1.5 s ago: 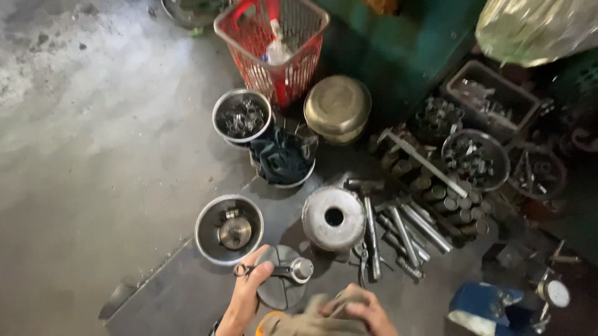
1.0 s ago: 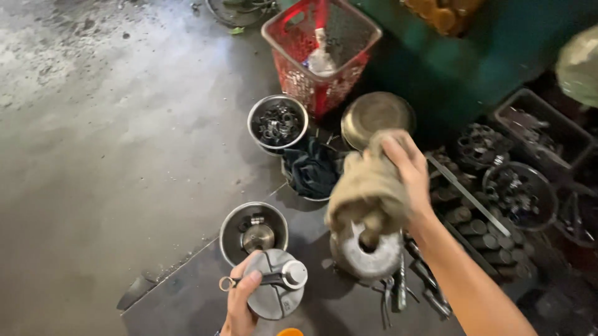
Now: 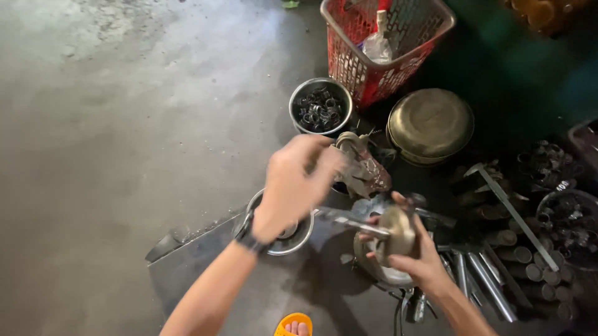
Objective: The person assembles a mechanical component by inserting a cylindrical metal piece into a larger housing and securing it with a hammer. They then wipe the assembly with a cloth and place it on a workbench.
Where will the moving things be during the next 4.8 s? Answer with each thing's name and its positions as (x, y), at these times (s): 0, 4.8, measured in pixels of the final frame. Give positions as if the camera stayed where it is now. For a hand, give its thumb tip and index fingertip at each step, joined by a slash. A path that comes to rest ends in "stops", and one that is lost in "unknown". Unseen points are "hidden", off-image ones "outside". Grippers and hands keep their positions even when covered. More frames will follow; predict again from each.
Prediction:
metal crankshaft half with connecting rod: (392, 234) outside
left hand: (343, 162)/(333, 145) outside
right hand: (385, 260)/(392, 196) outside

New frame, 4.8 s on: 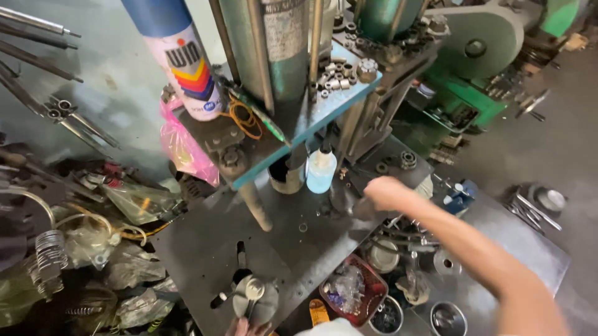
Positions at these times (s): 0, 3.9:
metal crankshaft half with connecting rod: (255, 300) (251, 325)
left hand: (244, 322)/(250, 305) (235, 332)/(241, 328)
right hand: (379, 204)/(378, 199) (361, 217)/(371, 222)

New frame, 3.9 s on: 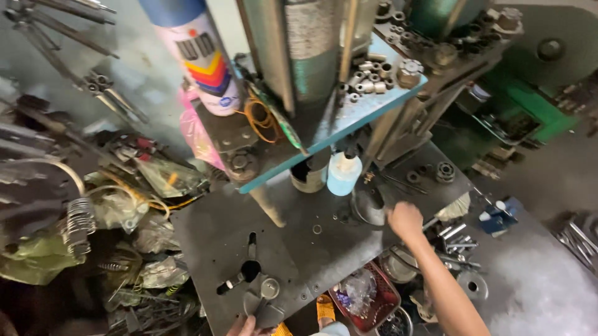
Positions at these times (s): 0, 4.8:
right hand: (383, 209)/(394, 216) (295, 186)/(321, 161)

